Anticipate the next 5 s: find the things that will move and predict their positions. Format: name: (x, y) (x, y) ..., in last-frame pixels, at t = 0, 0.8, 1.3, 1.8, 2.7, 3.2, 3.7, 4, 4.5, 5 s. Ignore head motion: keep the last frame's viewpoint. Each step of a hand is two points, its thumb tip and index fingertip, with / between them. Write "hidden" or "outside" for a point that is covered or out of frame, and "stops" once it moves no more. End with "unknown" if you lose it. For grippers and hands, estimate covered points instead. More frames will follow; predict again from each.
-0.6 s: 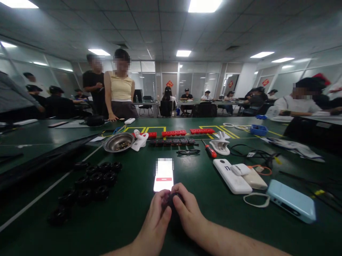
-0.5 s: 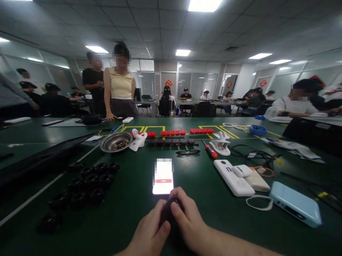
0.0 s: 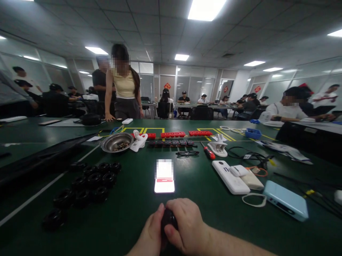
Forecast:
black round plastic part: (169, 220) (165, 210) (164, 216) (167, 207) stops
left hand: (160, 199)/(168, 221) (160, 200)/(161, 222) (157, 201)/(164, 212) (162, 201)/(165, 208) (160, 194)/(166, 203) (159, 194)/(166, 199) (159, 193)/(167, 198) (159, 195)/(168, 202) (163, 198)/(167, 207) (164, 197)/(168, 205)
right hand: (167, 226)/(163, 214) (160, 216)/(165, 213) (166, 215)/(165, 214) (168, 210)/(166, 207) (168, 215)/(167, 195) (167, 219)/(166, 196) (167, 218)/(165, 195) (167, 212)/(166, 206) (166, 215)/(168, 209) (166, 214)/(170, 209)

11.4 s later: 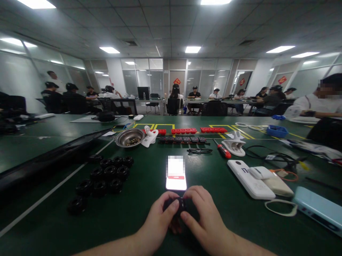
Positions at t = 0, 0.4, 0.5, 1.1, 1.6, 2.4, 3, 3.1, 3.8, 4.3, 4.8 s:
right hand: (183, 211)/(184, 202) (186, 214)/(181, 195) (185, 211)/(184, 196) (183, 212)/(182, 202) (183, 208)/(184, 203) (186, 212)/(180, 196) (187, 208)/(182, 196) (186, 206)/(185, 200) (184, 204)/(186, 201) (182, 206)/(185, 200) (182, 208)/(185, 202)

